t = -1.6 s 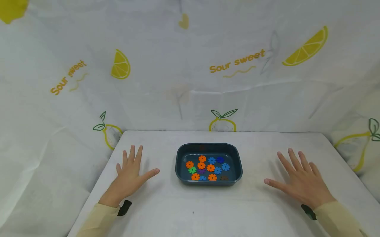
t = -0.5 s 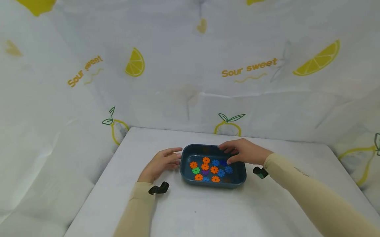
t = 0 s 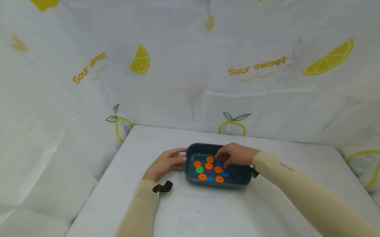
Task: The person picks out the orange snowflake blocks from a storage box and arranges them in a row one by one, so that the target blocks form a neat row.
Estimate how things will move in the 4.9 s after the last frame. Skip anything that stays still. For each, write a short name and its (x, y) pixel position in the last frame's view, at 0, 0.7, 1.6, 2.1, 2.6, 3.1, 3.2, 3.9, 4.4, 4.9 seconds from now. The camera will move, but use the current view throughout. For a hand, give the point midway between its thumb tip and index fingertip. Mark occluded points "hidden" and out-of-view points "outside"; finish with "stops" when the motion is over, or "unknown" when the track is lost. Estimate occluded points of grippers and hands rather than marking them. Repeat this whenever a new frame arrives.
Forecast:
orange snowflake block: (218, 169) (218, 169) (215, 167) (232, 157) (256, 160) (262, 167) stops
right hand: (223, 165) (220, 172) (218, 169) (235, 159) (261, 161) (266, 169) stops

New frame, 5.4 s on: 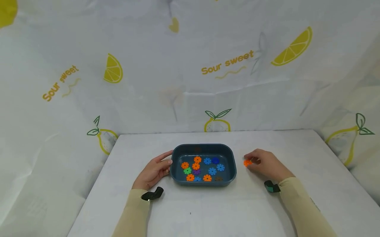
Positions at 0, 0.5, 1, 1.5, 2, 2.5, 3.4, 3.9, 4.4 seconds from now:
orange snowflake block: (207, 178) (207, 178) (207, 178) (207, 178) (205, 177) (203, 176) (212, 158) (234, 157) (252, 160)
right hand: (252, 163) (239, 149) (208, 163) (206, 178) (207, 179) (206, 178) (215, 161) (239, 159) (257, 162)

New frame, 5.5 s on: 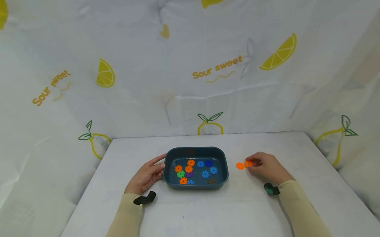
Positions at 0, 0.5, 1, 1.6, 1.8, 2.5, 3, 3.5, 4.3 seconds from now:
right hand: (252, 166) (252, 166) (252, 166) (252, 166) (253, 166) (244, 158) (203, 157) (185, 178) (184, 183)

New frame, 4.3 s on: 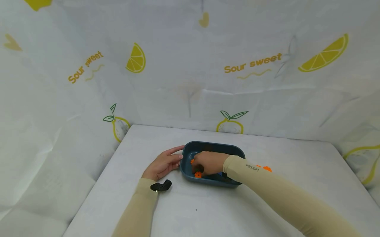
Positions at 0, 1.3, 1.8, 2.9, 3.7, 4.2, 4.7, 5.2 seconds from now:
orange snowflake block: (198, 174) (198, 174) (198, 175) (197, 174) (200, 166) (219, 156) (249, 155) (273, 163)
right hand: (201, 177) (201, 176) (201, 177) (199, 175) (202, 169) (222, 160) (254, 158) (278, 165)

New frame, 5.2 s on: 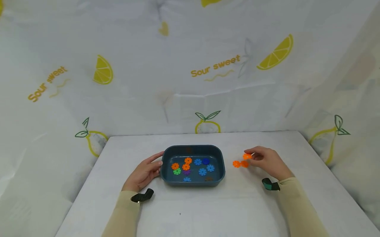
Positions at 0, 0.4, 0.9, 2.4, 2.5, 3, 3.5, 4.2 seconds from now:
orange snowflake block: (247, 157) (252, 159) (253, 162) stops
right hand: (251, 158) (256, 162) (256, 164) (256, 164) (254, 161) (215, 149) (190, 163) (188, 167)

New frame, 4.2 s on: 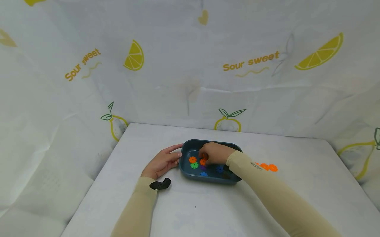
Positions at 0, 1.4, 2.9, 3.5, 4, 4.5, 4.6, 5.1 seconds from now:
orange snowflake block: (203, 162) (222, 154) (285, 166) stops
right hand: (206, 163) (225, 157) (288, 168) stops

